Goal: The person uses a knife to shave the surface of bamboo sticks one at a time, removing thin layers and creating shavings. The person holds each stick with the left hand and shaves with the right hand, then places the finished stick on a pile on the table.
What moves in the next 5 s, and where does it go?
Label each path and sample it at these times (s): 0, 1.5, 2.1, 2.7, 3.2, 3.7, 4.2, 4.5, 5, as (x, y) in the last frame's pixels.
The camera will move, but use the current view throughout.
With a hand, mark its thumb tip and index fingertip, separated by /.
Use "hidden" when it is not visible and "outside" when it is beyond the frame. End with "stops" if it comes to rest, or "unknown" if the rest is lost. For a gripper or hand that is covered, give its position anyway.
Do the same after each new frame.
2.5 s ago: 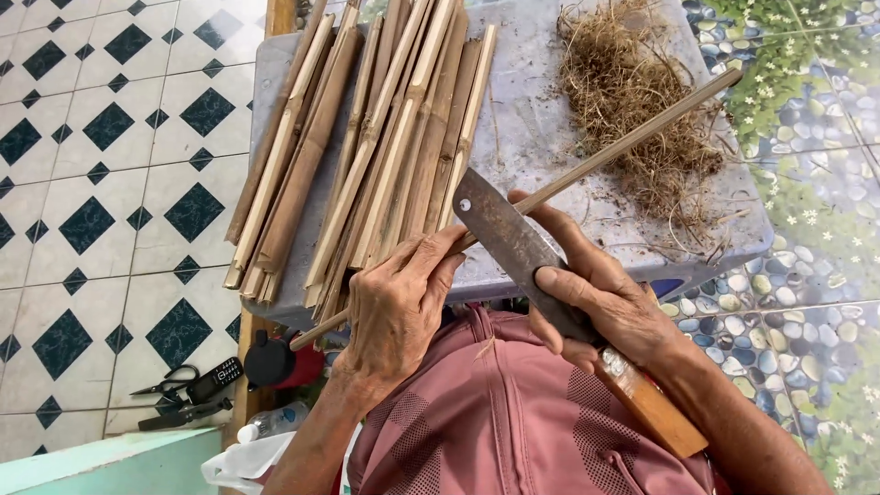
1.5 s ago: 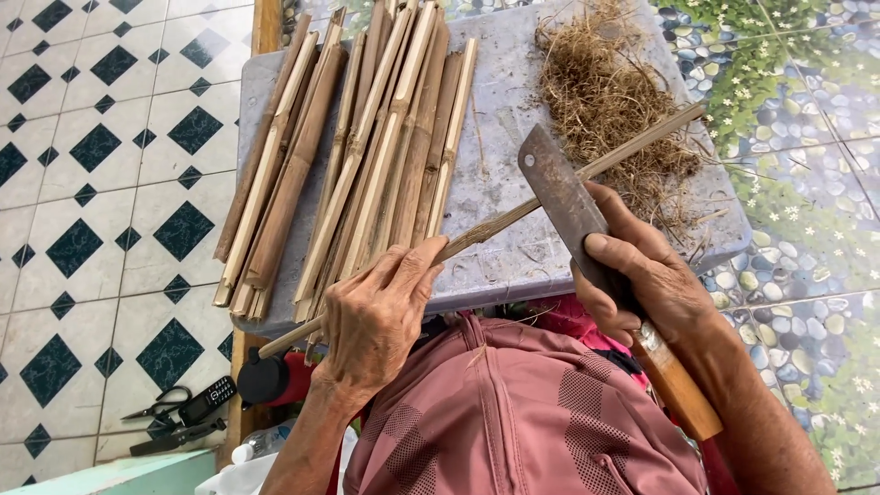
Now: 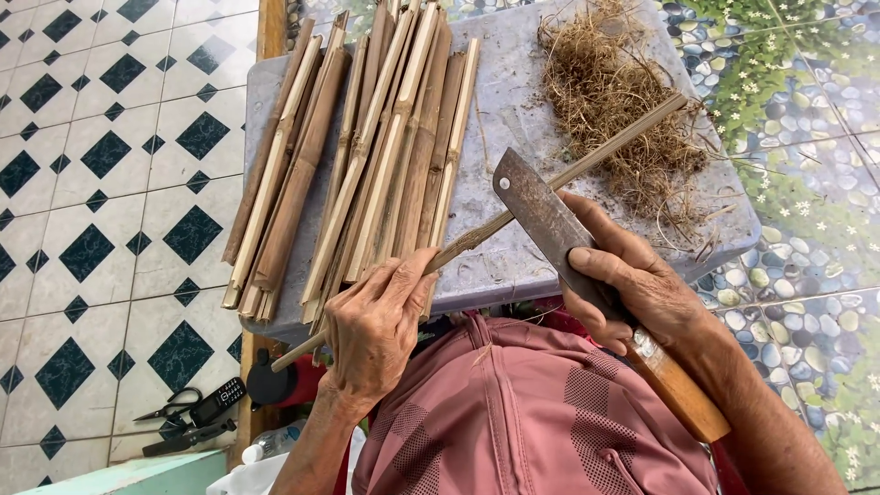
knife with wooden handle: (605, 292) (547, 351) (589, 311) (588, 321) (627, 282) (629, 280) (634, 276) (581, 320) (645, 267)
flat bamboo stick: (484, 231) (468, 265) (446, 294) (467, 260) (454, 268) (456, 276) (457, 263) (469, 257) (452, 263)
left hand: (434, 275)/(431, 246) (445, 295)/(446, 309) (422, 331)/(433, 287) (447, 285)/(456, 255) (453, 288)/(464, 258) (439, 309)/(446, 272) (438, 290)/(449, 264) (449, 281)/(462, 254) (431, 296)/(436, 255)
right hand: (573, 259)/(550, 201) (498, 320)/(476, 325) (554, 283)/(542, 281) (555, 267)/(530, 256) (586, 235)/(570, 224) (597, 235)/(581, 231) (584, 230)/(574, 221) (550, 269)/(528, 253) (615, 212)/(604, 216)

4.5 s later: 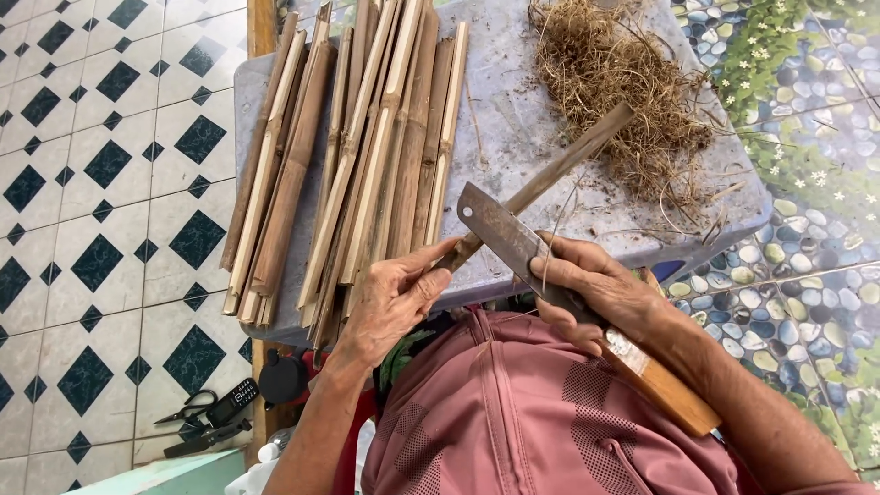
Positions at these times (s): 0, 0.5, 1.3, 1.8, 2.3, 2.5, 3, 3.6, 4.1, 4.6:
knife with wooden handle: (580, 309) (644, 252) (720, 235) (607, 307) (558, 319) (589, 293) (606, 287) (747, 208) (592, 285) (562, 370)
flat bamboo stick: (461, 250) (444, 257) (437, 246) (453, 245) (467, 232) (458, 243) (460, 250) (404, 252) (477, 237) outside
left hand: (441, 276)/(454, 247) (423, 292)/(427, 249) (424, 283)/(423, 244) (442, 272)/(438, 239) (440, 272)/(434, 238) (439, 275)/(434, 240) (437, 283)/(434, 250) (387, 292)/(377, 258) (451, 275)/(443, 237) outside
right hand: (545, 259)/(524, 242) (610, 195)/(599, 199) (697, 155)/(679, 123) (569, 251)/(539, 211) (511, 277)/(481, 225) (543, 249)/(519, 214) (566, 241)/(540, 194) (726, 129)/(701, 85) (554, 238)/(535, 196) (525, 328)/(483, 256)

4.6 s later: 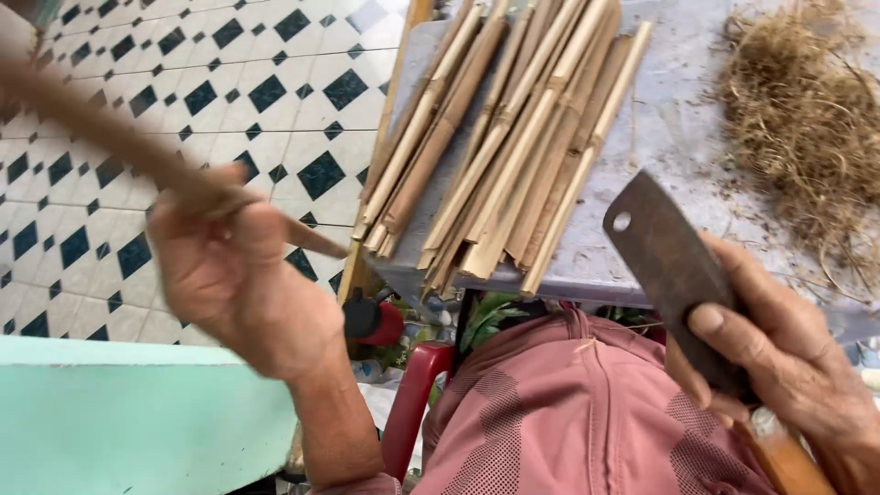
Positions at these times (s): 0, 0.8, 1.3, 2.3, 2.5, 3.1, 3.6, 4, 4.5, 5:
knife with wooden handle: (729, 371) (738, 309) (754, 306) (775, 308) (681, 351) (695, 336) outside (695, 337) (680, 331) (690, 329)
flat bamboo stick: (206, 193) (575, 193) (600, 193) (635, 223) (628, 213) (652, 211) (585, 210) (601, 206) (621, 202) (634, 202)
left hand: (271, 207)/(238, 191) (541, 207)/(545, 183) (550, 210)/(582, 197) (588, 257)/(585, 210) (580, 249)/(572, 236) (599, 251)/(590, 230) (543, 247)/(540, 211) (564, 241)/(558, 211) (572, 246)/(574, 224) (578, 247)/(585, 229)
right hand: (703, 319)/(663, 244) (719, 249)/(708, 211) (730, 222)/(740, 203) (761, 240)/(753, 221) (647, 276)/(628, 211) (658, 281)/(636, 219) outside (666, 270)/(653, 203) (642, 272)/(621, 205) (652, 274)/(628, 204)

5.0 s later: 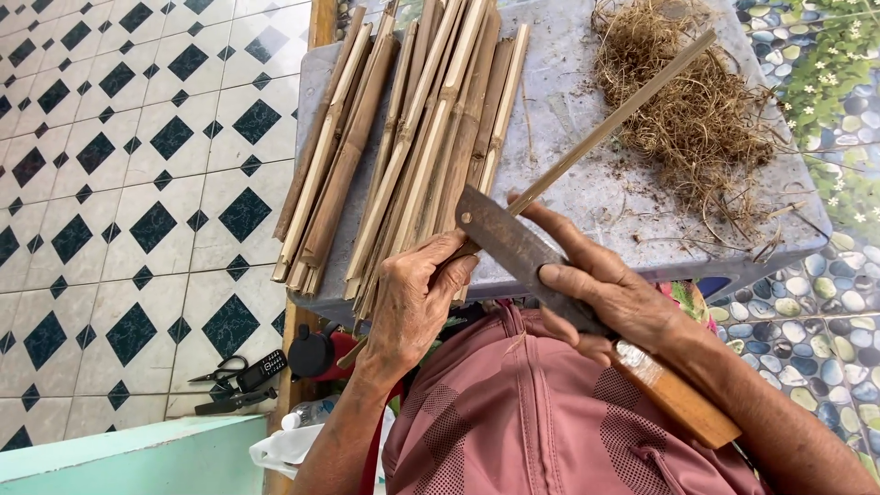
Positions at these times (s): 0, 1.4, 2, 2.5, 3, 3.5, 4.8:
knife with wooden handle: (588, 318) (657, 267) (663, 249) (779, 222) (593, 320) (630, 294) (588, 320)
flat bamboo stick: (520, 205) (489, 215) (505, 214) (453, 208) (506, 222) (501, 229) (499, 224)
left hand: (478, 257)/(482, 238) (462, 252)/(461, 212) (466, 257)/(467, 218) (434, 248)/(435, 209) (476, 256)/(491, 246) (470, 258)/(485, 241) (477, 250)/(493, 232)
right hand: (543, 273)/(517, 207) (623, 205)/(607, 168) (638, 196)/(616, 151) (762, 147)/(733, 105) (553, 269)/(528, 214) (595, 245)/(569, 188) (549, 272)/(526, 211)

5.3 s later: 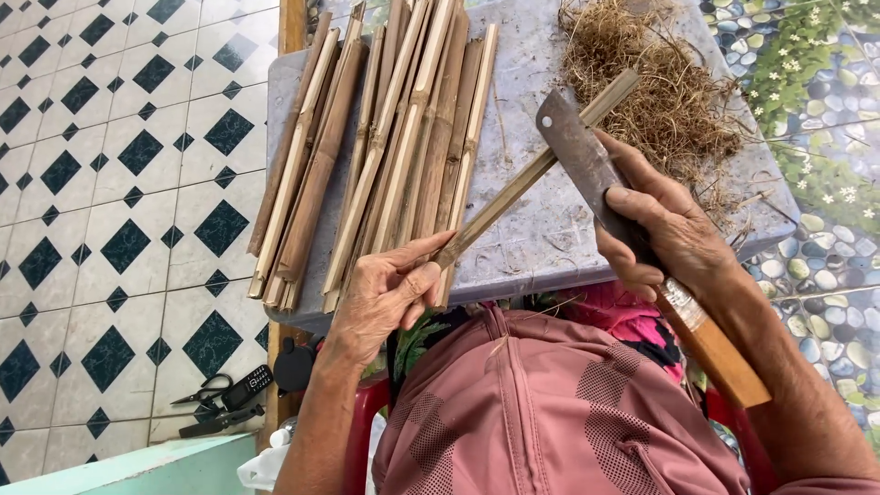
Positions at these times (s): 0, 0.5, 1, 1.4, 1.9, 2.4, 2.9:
knife with wooden handle: (646, 254) (559, 320) (581, 323) (651, 255) (761, 210) (556, 327) (599, 284)
flat bamboo stick: (462, 241) (474, 230) (479, 235) (471, 245) (444, 236) (477, 234) (449, 220)
left hand: (435, 268)/(450, 238) (451, 261)/(464, 254) (449, 266)/(464, 248) (447, 277)/(458, 237) (423, 271)/(429, 234) (461, 253)/(465, 276) (438, 247)/(445, 226)
right hand: (608, 196)/(586, 140) (514, 282)/(485, 227) (535, 266)/(501, 222) (613, 192)/(590, 153) (748, 130)/(739, 83) (511, 283)/(485, 224) (566, 231)/(577, 139)

